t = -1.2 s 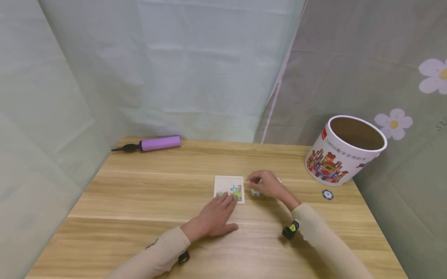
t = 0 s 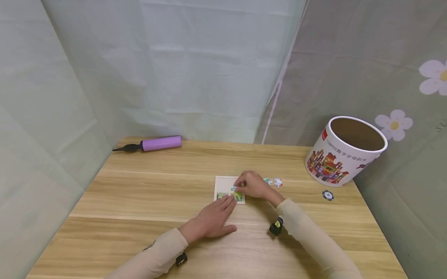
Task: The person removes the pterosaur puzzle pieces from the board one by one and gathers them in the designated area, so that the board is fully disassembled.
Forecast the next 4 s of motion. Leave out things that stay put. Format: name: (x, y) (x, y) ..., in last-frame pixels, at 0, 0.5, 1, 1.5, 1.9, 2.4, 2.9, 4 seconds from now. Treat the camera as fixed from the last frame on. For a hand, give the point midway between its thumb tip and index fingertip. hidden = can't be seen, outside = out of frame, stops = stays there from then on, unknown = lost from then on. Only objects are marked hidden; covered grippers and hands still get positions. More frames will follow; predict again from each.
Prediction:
blue and white puzzle piece with red spot: (236, 189) (236, 189) (236, 189) (251, 188) (265, 189) (279, 192) (280, 193) hidden
right hand: (227, 189) (227, 187) (227, 185) (242, 183) (258, 185) (270, 189) (273, 190) (247, 183)

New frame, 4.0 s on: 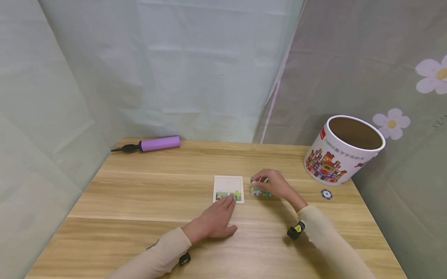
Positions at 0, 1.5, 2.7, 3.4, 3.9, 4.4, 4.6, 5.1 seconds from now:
green and purple corner puzzle piece: (219, 195) (219, 196) (220, 195) (229, 192) (249, 194) (255, 202) stops
right hand: (246, 183) (213, 192) (212, 192) (224, 184) (241, 189) (248, 197) stops

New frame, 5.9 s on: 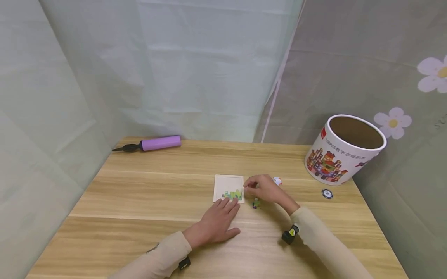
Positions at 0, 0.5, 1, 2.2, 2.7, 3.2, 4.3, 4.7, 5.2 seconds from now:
light green edge puzzle piece: (229, 195) (229, 195) (229, 196) (230, 194) (249, 191) (266, 200) (269, 205) stops
right hand: (237, 189) (223, 189) (219, 194) (221, 189) (240, 187) (257, 195) (259, 202) (254, 192) (233, 190)

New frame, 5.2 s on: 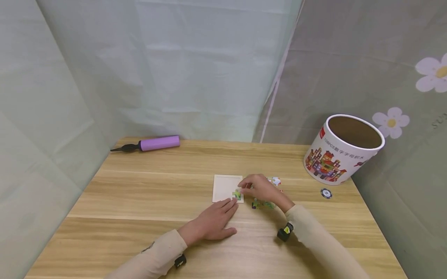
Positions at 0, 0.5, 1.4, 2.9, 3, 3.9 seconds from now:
green corner puzzle piece: (237, 195) (237, 195) (237, 196) (265, 199) (267, 199) (282, 205)
right hand: (232, 190) (229, 190) (228, 194) (259, 192) (260, 192) (275, 200)

